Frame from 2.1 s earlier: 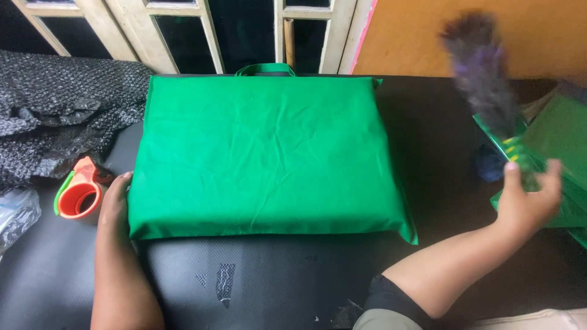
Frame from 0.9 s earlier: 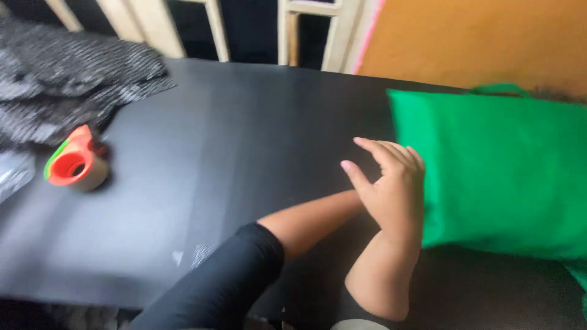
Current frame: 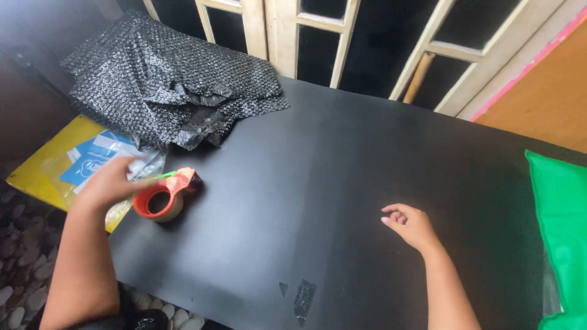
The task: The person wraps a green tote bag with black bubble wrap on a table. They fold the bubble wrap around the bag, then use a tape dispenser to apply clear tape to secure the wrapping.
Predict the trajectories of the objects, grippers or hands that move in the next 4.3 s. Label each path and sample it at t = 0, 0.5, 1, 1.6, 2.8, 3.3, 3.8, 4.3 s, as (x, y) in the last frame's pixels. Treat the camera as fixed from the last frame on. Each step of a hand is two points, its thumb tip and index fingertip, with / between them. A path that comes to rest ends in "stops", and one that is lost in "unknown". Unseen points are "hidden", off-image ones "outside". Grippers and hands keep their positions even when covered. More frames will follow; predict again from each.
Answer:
black bubble wrap sheet: (179, 73) (179, 73) (176, 73) (203, 72) (351, 152) (420, 144) (427, 149) (445, 154)
left hand: (160, 181)/(148, 159) (213, 100)/(197, 86) (195, 111)/(189, 102) (337, 159)/(348, 147) (250, 169)/(291, 138) (334, 120)/(323, 117) (388, 195)/(370, 179) (366, 136)/(366, 142)
right hand: (384, 221)/(382, 215) (383, 213)/(383, 209) (385, 211)/(382, 207) (392, 205)/(390, 200) (485, 207)/(489, 205) (546, 229)/outside (577, 226)/outside outside

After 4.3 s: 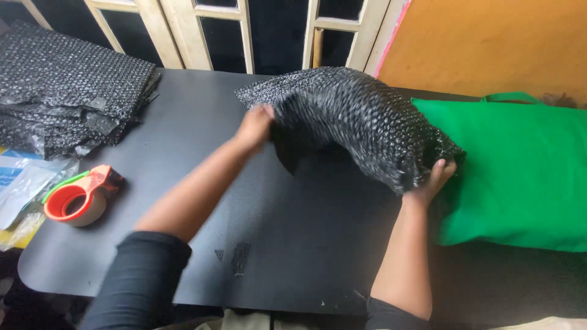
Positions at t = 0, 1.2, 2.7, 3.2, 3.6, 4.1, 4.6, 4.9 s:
black bubble wrap sheet: (353, 119) (225, 130) (192, 183) (194, 197) (198, 179) (238, 163) (235, 171) (246, 188)
left hand: (272, 112)/(274, 117) (84, 162)/(80, 147) unknown
right hand: (444, 150)/(453, 149) (340, 133)/(351, 132) (397, 321)/(395, 290) (313, 231)/(324, 205) (389, 157)/(387, 160) (441, 180)/(467, 181) (383, 221)/(390, 216) (443, 259)/(452, 253)

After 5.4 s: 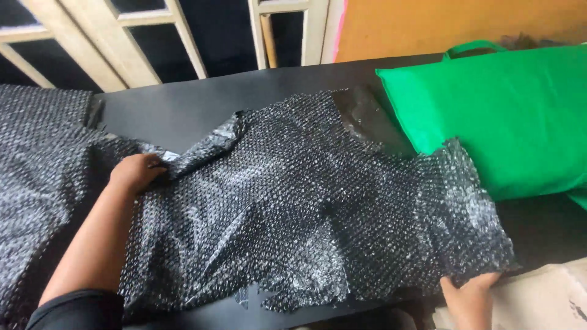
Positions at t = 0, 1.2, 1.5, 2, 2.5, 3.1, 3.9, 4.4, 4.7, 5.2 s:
green tote bag: (504, 121) (504, 121) (504, 121) (507, 120) (542, 87) (403, 158) (379, 157) (367, 153) (364, 151) (362, 144)
black bubble wrap sheet: (252, 206) (231, 181) (237, 177) (254, 170) (260, 186) (177, 202) (153, 213) (145, 218) (152, 231) (157, 226)
left hand: (163, 170)/(159, 161) (193, 246)/(201, 184) (190, 246)/(200, 184) (287, 250)/(285, 191) (303, 268)/(306, 203) (278, 322)/(295, 274) outside outside outside outside
right hand: (446, 277)/(491, 267) (344, 171)/(338, 160) (385, 112)/(412, 81) (453, 149)/(466, 157) outside (320, 188)/(337, 195) (329, 186)/(349, 196) stops

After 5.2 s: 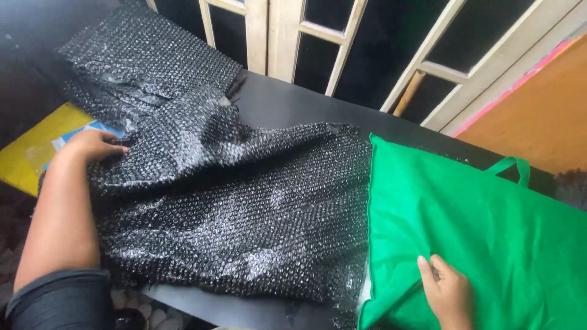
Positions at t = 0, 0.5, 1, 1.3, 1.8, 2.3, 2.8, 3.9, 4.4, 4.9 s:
green tote bag: (482, 248) (472, 237) (473, 239) (473, 239) (466, 241) (472, 243) (476, 249) (430, 252) (370, 214) (286, 199)
black bubble wrap sheet: (234, 202) (231, 193) (232, 203) (232, 202) (207, 179) (217, 187) (235, 191) (181, 181) (181, 181) (483, 272)
left hand: (128, 150)/(121, 140) (110, 126)/(79, 88) (130, 131)/(109, 131) (121, 116)/(95, 118) (43, 65)/(37, 48) (124, 105)/(114, 105) (127, 78)/(86, 59) (319, 248)/(299, 200) (210, 220)/(212, 179) (175, 194)/(151, 152)
right hand: (421, 262)/(439, 282) (420, 260)/(437, 278) (421, 260)/(439, 281) (422, 262)/(439, 282) (425, 264)/(442, 285) (425, 263)/(443, 285) (426, 264)/(442, 287) (546, 311)/outside (521, 302)/(517, 321) (486, 279)/(532, 270)

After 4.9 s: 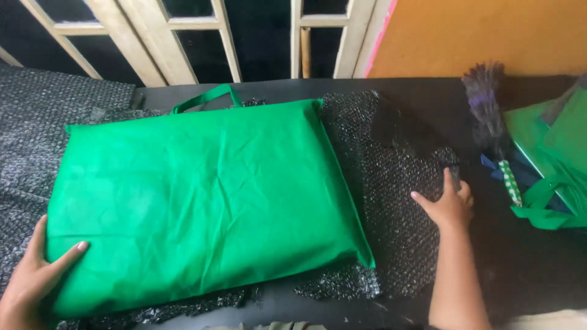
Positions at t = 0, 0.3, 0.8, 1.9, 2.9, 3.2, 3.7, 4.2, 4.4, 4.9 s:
green tote bag: (202, 202) (201, 203) (301, 189) (307, 186) (339, 168) (337, 167) (334, 174) (337, 173) (334, 180) (334, 180)
black bubble wrap sheet: (390, 192) (418, 206) hidden (129, 207) (151, 221) (158, 214) (149, 212) (197, 219) (206, 232) (218, 229)
left hand: (85, 244)/(42, 214) (98, 251)/(55, 217) (210, 232)/(180, 190) (144, 223)/(143, 219) (79, 264)/(78, 261) (94, 254)/(97, 254) (66, 267)/(64, 266) (255, 269)/(259, 267) (278, 274)/(278, 263) (186, 292)/(187, 253)
right hand: (413, 194)/(448, 170) (499, 179)/(491, 173) unknown

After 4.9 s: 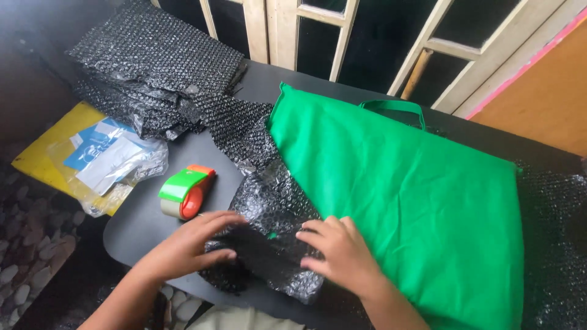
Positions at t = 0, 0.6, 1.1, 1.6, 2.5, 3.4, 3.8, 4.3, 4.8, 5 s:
black bubble wrap sheet: (266, 211) (261, 205) (283, 184) (292, 170) (291, 186) (299, 182) (418, 236) (375, 227) (357, 226) (352, 227)
left hand: (233, 260)/(246, 226) (241, 91)/(262, 104) (311, 57)/(311, 46) (297, 65)/(282, 67) (307, 187)/(321, 139) (324, 208)/(334, 161) (326, 210)/(339, 164) (356, 213)/(359, 177) (326, 194)/(326, 194) (329, 196)/(321, 197)
right hand: (305, 264)/(298, 233) (297, 268)/(295, 237) (301, 264)/(295, 233) (299, 255)/(298, 238) (304, 244)/(328, 210) outside (372, 268)/(365, 263) (297, 314)/(310, 312) outside/(437, 322) outside

